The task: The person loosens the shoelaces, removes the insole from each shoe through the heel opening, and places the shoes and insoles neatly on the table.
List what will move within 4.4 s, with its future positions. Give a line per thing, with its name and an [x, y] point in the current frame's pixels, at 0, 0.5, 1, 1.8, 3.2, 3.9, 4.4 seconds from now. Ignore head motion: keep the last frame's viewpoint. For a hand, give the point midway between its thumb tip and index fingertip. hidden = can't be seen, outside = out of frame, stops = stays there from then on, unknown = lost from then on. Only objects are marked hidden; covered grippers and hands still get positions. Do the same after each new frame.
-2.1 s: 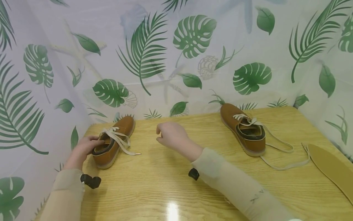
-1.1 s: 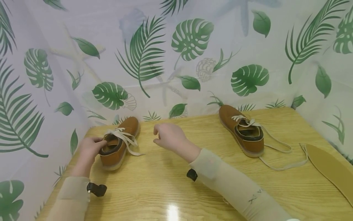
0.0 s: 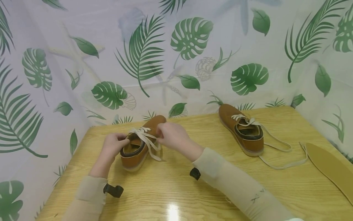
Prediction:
brown leather shoe: [142, 143] [149, 144] [156, 145] [168, 147] [182, 158] [186, 166] [189, 176]
cream shoelace: [145, 135] [151, 136] [156, 136] [167, 137] [179, 146] [183, 154] [183, 162]
left hand: [139, 137] [145, 137] [152, 139] [163, 142] [178, 154] [182, 160] [174, 158]
right hand: [165, 135] [168, 136] [170, 137] [178, 146] [194, 143] [199, 148] [201, 153]

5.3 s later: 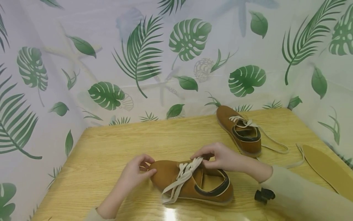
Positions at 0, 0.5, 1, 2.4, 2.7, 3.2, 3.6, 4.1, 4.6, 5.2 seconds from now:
cream shoelace: [186, 173] [188, 177] [188, 174] [188, 171] [189, 170] [192, 169] [194, 168] [196, 166] [193, 171] [194, 170]
left hand: [162, 163] [163, 172] [162, 173] [166, 168] [167, 169] [170, 174] stops
right hand: [201, 156] [201, 158] [200, 157] [201, 153] [201, 153] [204, 152] [208, 148] [209, 139] [206, 140] [206, 151]

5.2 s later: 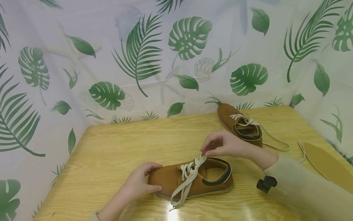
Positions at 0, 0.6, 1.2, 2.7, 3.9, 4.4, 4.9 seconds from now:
cream shoelace: [195, 168] [195, 168] [195, 167] [197, 163] [199, 163] stops
right hand: [207, 150] [204, 156] [204, 154] [221, 135] [238, 123] [244, 117] [253, 112]

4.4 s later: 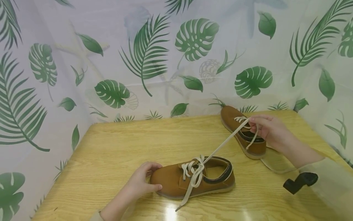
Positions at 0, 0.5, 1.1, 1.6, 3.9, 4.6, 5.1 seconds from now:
cream shoelace: [202, 163] [203, 163] [205, 163] [206, 163] hidden hidden [208, 159]
right hand: [248, 119] [257, 114] [268, 110] [273, 108] unknown

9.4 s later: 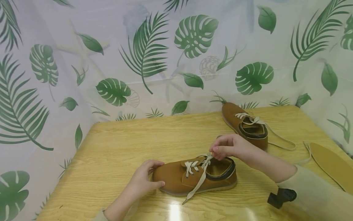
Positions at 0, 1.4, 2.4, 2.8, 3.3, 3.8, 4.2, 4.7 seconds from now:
cream shoelace: [208, 159] [203, 166] [203, 165] [205, 164] [207, 160] [206, 163] [206, 165] [207, 166]
right hand: [215, 147] [210, 160] [210, 158] [210, 158] [212, 150] [210, 155] [208, 158] [209, 160]

